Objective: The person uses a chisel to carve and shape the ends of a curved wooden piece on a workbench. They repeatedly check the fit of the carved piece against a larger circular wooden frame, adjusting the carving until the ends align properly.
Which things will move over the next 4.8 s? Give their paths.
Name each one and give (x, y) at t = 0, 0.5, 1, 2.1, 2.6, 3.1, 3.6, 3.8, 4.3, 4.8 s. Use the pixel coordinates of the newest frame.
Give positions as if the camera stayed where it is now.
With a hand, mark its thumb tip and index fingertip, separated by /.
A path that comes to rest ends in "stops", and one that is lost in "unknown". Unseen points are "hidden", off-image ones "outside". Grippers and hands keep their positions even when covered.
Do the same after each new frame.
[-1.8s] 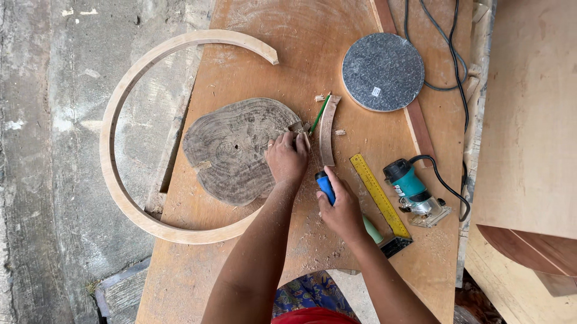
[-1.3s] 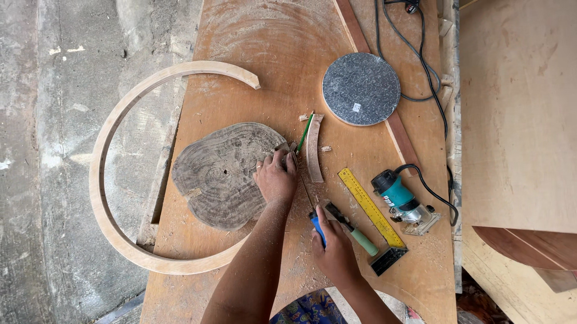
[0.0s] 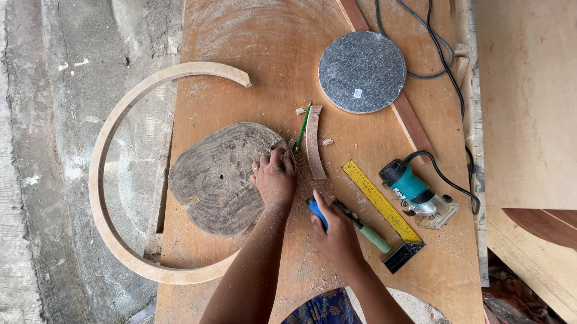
blue-handled hand saw: (312, 203) (305, 187) (305, 186) (305, 194) (303, 186) (305, 186) (304, 188) (315, 212) (316, 211) (315, 202)
left hand: (286, 154)/(283, 154) (286, 154)/(282, 153) (262, 156)/(263, 149) (285, 154)/(282, 155) stops
right hand: (318, 219)/(317, 191) (307, 199)/(306, 171) (309, 196)/(307, 170) (311, 208)/(311, 179) (307, 197)/(307, 168) (310, 199)/(310, 170) (310, 205)/(310, 178) (320, 234)/(322, 206) (323, 231)/(324, 205) (322, 222)/(322, 197)

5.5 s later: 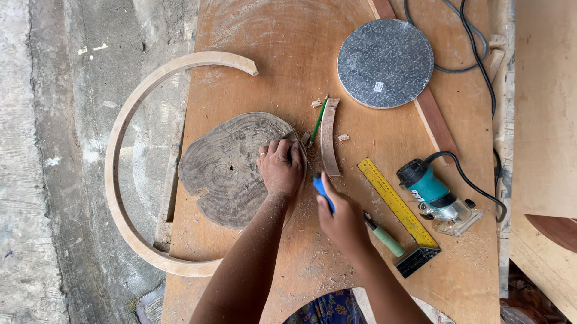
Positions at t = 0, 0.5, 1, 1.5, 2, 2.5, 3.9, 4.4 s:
blue-handled hand saw: (318, 182) (331, 208) (329, 202) (321, 186) (312, 168) (309, 165) (313, 174) (320, 194)
large C-shaped wooden frame: (111, 176) (110, 174) (106, 181) (105, 179) (101, 184) (98, 187) (99, 191) (99, 194)
right hand: (320, 200)/(324, 174) (334, 231)/(340, 201) (333, 221)/(335, 192) (326, 202)/(328, 176) (316, 183)/(318, 158) (314, 180)/(319, 154) (314, 196)/(319, 170) (321, 218)/(327, 188)

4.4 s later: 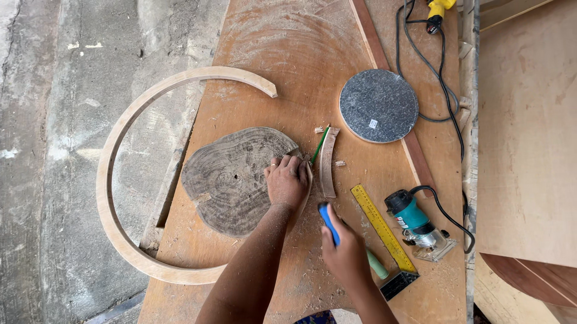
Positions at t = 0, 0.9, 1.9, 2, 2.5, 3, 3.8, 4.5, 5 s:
blue-handled hand saw: (324, 210) (327, 216) (322, 200) (314, 181) (316, 186) (322, 207) (319, 186) (324, 200) (318, 189)
large C-shaped wooden frame: (104, 185) (106, 185) (104, 181) (105, 182) (101, 181) (100, 181) (108, 172) (114, 162) (110, 165)
right hand: (323, 232)/(330, 205) (330, 238)/(334, 214) (325, 219)/(329, 196) (319, 196)/(323, 178) (319, 203)/(322, 182) (322, 228)/(328, 201) (320, 203)/(324, 182) (327, 219)/(330, 196) (318, 206)/(322, 184)

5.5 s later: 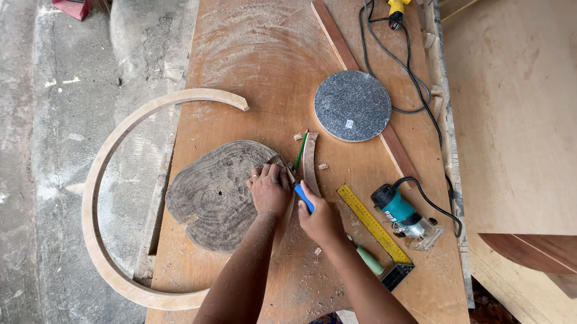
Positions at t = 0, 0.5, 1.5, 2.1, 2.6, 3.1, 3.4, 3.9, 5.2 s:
blue-handled hand saw: (298, 188) (305, 192) (322, 190) (328, 214) (322, 213) (321, 200) (304, 184) (311, 187) (317, 194)
large C-shaped wooden frame: (88, 209) (87, 207) (80, 224) (86, 230) (79, 235) (81, 233) (83, 231) (87, 223) (87, 233)
left hand: (283, 171)/(280, 177) (283, 168)/(279, 173) (289, 209)/(294, 205) (286, 226)/(279, 211) (296, 200)/(280, 181) (298, 191)/(278, 165) (297, 191)/(278, 166) (300, 182)/(278, 161) (299, 181)/(278, 161)
right hand: (301, 204)/(302, 182) (312, 215)/(310, 193) (321, 210)/(330, 189) (331, 235)/(334, 215) (326, 231)/(328, 206) (329, 217)/(325, 196) (309, 196)/(308, 178) (314, 205)/(314, 182) (320, 211)/(319, 189)

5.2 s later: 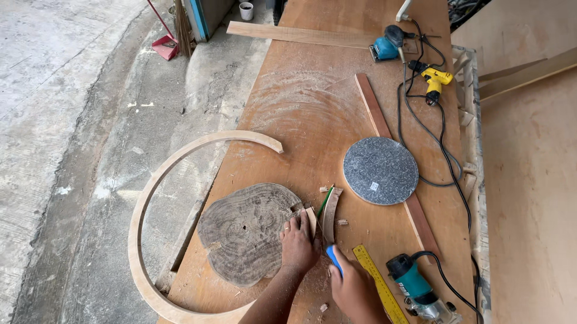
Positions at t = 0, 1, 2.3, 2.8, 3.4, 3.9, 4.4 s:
blue-handled hand saw: (331, 250) (330, 244) (321, 232) (320, 227) (336, 261) (337, 263) (327, 242)
large C-shaped wooden frame: (134, 238) (139, 229) (136, 225) (139, 226) (137, 230) (134, 241) (137, 234)
right hand: (331, 268)/(335, 246) (330, 260)/(334, 239) (322, 248)/(325, 227) (320, 241)/(324, 222) (339, 282)/(340, 262) (339, 284)/(341, 265) (329, 257)/(327, 245)

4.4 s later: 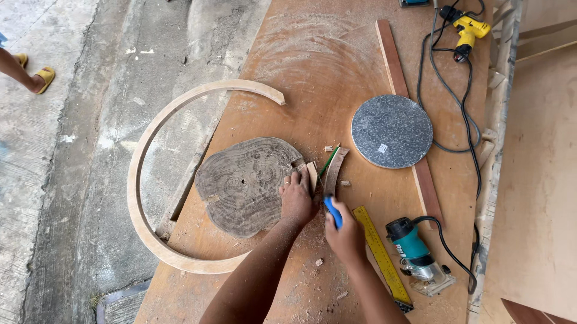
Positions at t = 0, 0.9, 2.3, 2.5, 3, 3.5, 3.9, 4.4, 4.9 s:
blue-handled hand saw: (329, 202) (323, 188) (347, 215) (343, 217) (342, 209) (346, 219) (340, 209) (341, 212) (325, 189)
large C-shaped wooden frame: (133, 183) (133, 179) (138, 173) (143, 170) (156, 169) (162, 165) (158, 169) stops
left hand: (322, 192)/(303, 167) (317, 198)/(303, 167) (319, 194)/(304, 166) (318, 197)/(306, 166) (317, 166)/(313, 167) (317, 167)/(315, 166) (317, 167)/(312, 168) stops
right hand: (329, 217)/(329, 205) (323, 202)/(326, 189) (346, 233)/(350, 216) (343, 234)/(346, 216) (345, 225)/(345, 202) (349, 234)/(348, 210) (343, 223)/(344, 200) (341, 224)/(346, 202) (322, 191)/(322, 172)

